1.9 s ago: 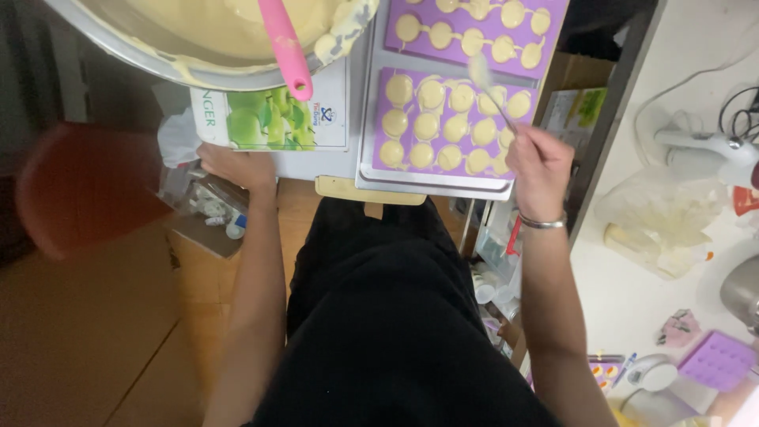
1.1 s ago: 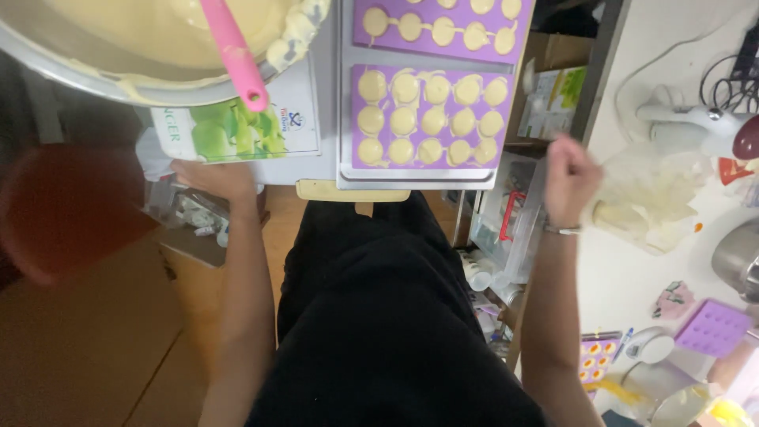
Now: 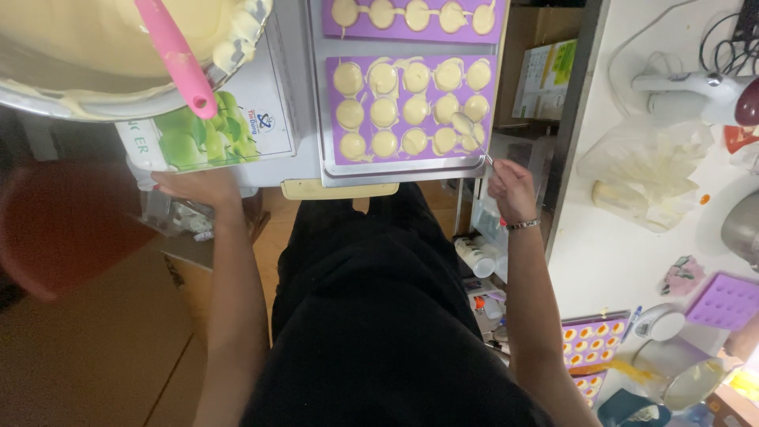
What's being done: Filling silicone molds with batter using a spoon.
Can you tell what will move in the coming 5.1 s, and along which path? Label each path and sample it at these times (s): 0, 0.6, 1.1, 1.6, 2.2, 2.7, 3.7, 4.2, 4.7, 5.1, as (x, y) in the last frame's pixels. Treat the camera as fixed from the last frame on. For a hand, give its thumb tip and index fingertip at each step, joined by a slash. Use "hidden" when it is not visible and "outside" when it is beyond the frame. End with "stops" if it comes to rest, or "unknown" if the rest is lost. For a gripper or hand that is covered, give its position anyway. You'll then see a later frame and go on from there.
metal spoon: (479, 146) (295, 37) (519, 134) (490, 164) (479, 171) (299, 43) (496, 108) (478, 117) (297, 53) (456, 93)
left hand: (197, 144)/(155, 161) (199, 139)/(168, 143) (198, 144)/(175, 153) (194, 144)/(165, 153) (187, 143)/(159, 150) (197, 141)/(173, 146) (199, 142)/(179, 154) (200, 145)/(181, 158) (208, 140)/(185, 146) (210, 139)/(181, 148)
right hand: (498, 163)/(492, 162) (352, 66)/(342, 43) (534, 167)/(534, 157) (501, 185)/(504, 178) (492, 189)/(485, 192) (349, 69)/(336, 54) (510, 129)/(512, 121) (500, 138)/(492, 137) (359, 78)/(356, 56) (484, 118)/(482, 103)

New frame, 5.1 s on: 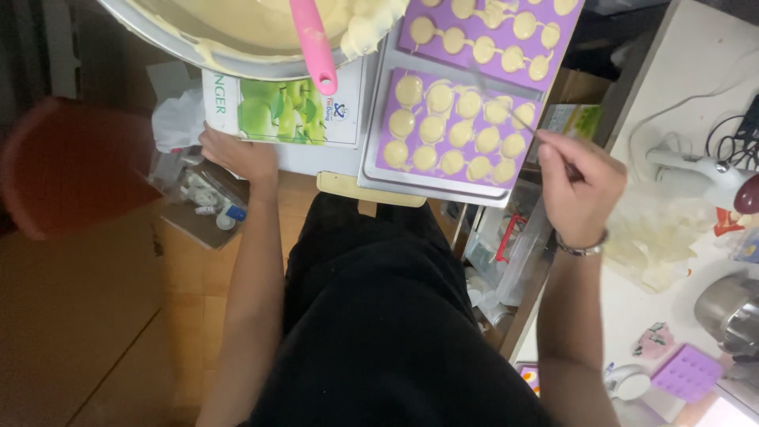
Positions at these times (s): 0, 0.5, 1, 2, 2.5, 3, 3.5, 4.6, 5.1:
metal spoon: (519, 120) (473, 126) (460, 129) (471, 95) (450, 117) (496, 134) (478, 145) (588, 93) (549, 109)
left hand: (258, 111)/(225, 113) (250, 116)/(228, 116) (250, 116)/(232, 120) (260, 109)/(237, 118) (256, 113)/(227, 112) (256, 114)/(231, 114) (250, 116)/(228, 119) (257, 114)/(224, 113) (257, 119)/(205, 125)
right hand: (539, 148)/(542, 134) (487, 145)/(489, 136) (478, 147)/(476, 139) (511, 136)/(509, 118) (464, 136)/(466, 127) (508, 156)/(510, 146) (498, 163)/(493, 159) (598, 128)/(597, 120) (559, 130)/(563, 122)

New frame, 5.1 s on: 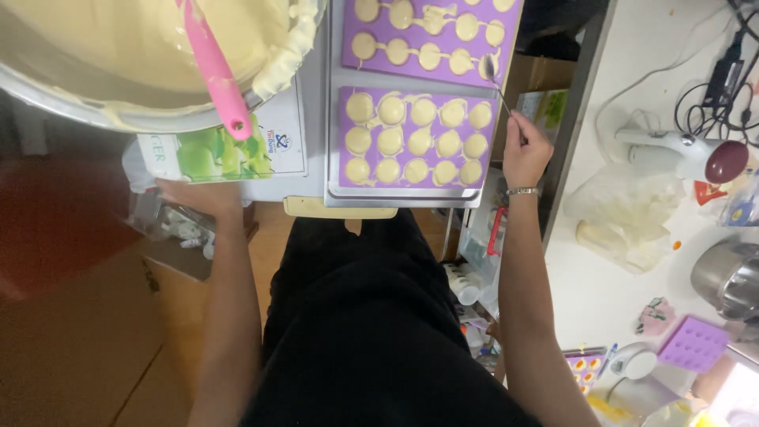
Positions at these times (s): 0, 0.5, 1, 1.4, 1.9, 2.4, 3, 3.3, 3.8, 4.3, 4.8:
metal spoon: (503, 100) (512, 104) (332, 63) (513, 85) (488, 90) (480, 94) (375, 88) (499, 70) (465, 84) (459, 85) (453, 50)
left hand: (217, 148)/(164, 162) (214, 149)/(169, 160) (207, 150)/(182, 153) (206, 151)/(186, 164) (214, 148)/(173, 161) (211, 149)/(175, 161) (218, 145)/(192, 149) (217, 144)/(193, 152) (216, 150)/(191, 161) (214, 151)/(192, 163) (221, 143)/(190, 151)
right hand: (515, 119)/(518, 111) (528, 125)/(517, 124) (391, 89)/(386, 72) (527, 115)/(526, 104) (501, 110)/(503, 100) (503, 113)/(495, 110) (428, 112)/(415, 90) (513, 101)/(513, 91) (479, 102)/(479, 92) (478, 102)/(472, 102) (485, 76)/(470, 80)

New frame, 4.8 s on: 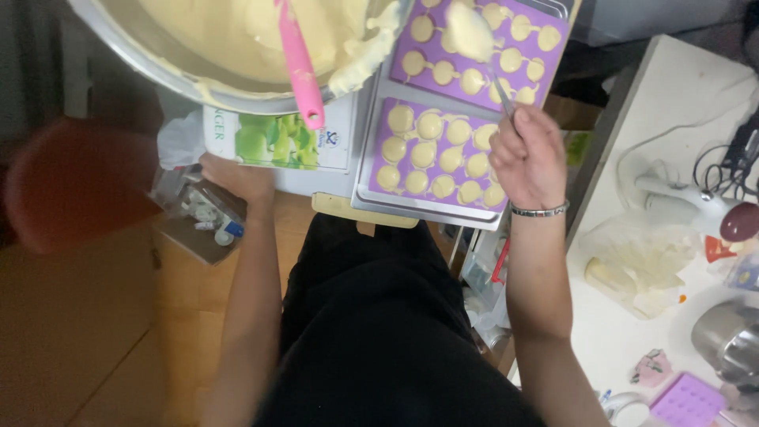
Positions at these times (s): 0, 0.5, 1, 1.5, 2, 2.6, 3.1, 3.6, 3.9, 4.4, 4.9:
metal spoon: (498, 87) (475, 107) (447, 96) (437, 92) (447, 83) (449, 79) (457, 84) (426, 98) (428, 99) (428, 100) (475, 104)
right hand: (523, 114)/(509, 116) (517, 133)/(516, 120) (460, 114)/(464, 106) (460, 108)/(459, 104) (464, 101)/(463, 93) (469, 96)/(468, 86) (475, 103)/(476, 95) (446, 116)/(447, 109) (443, 118)/(445, 111) (450, 116)/(451, 111) (489, 121)/(492, 112)

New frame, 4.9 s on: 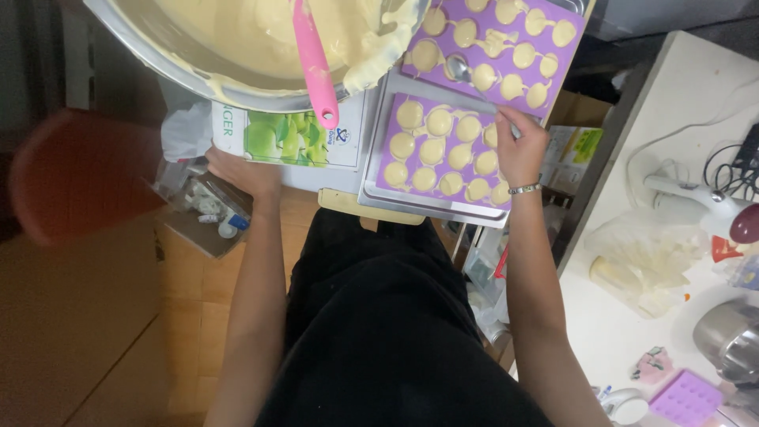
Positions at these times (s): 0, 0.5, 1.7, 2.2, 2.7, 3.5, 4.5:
metal spoon: (484, 97) (489, 97) (494, 84) (496, 75) (503, 47) (494, 55) (522, 76)
right hand: (499, 115)/(502, 106) (504, 116)/(507, 110) (512, 92)/(515, 89) (513, 77)/(515, 81) (530, 55)/(529, 54) (519, 67)/(514, 64) (545, 88)/(544, 86)

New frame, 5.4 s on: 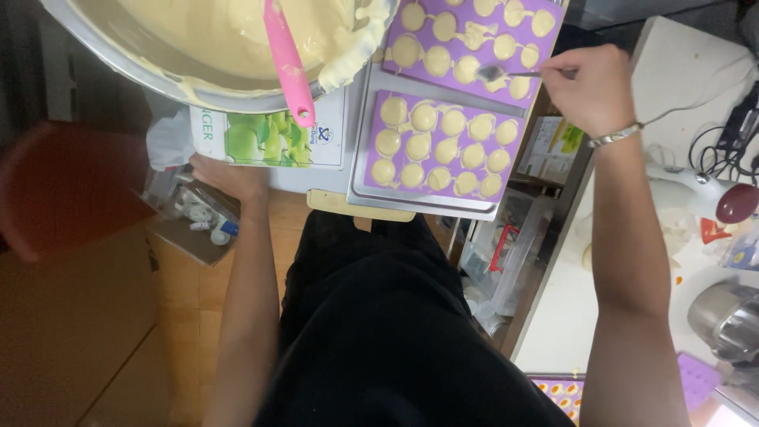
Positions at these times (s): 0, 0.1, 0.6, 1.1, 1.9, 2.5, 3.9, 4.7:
metal spoon: (527, 75) (510, 74) (534, 53) (501, 77) (510, 56) (483, 50) (561, 113) (491, 182)
left hand: (249, 134)/(218, 138) (248, 134)/(217, 140) (244, 132)/(217, 142) (246, 134)/(212, 141) (246, 133)/(216, 137) (243, 133)/(217, 138) (242, 142)/(211, 149) (239, 142)/(205, 150)
right hand: (550, 71)/(547, 67) (537, 71)/(535, 67) (567, 73)/(562, 64) (525, 62)/(520, 73) (537, 56)/(531, 53) (503, 56)/(502, 53) (604, 132)/(590, 129) (525, 199)/(517, 193)

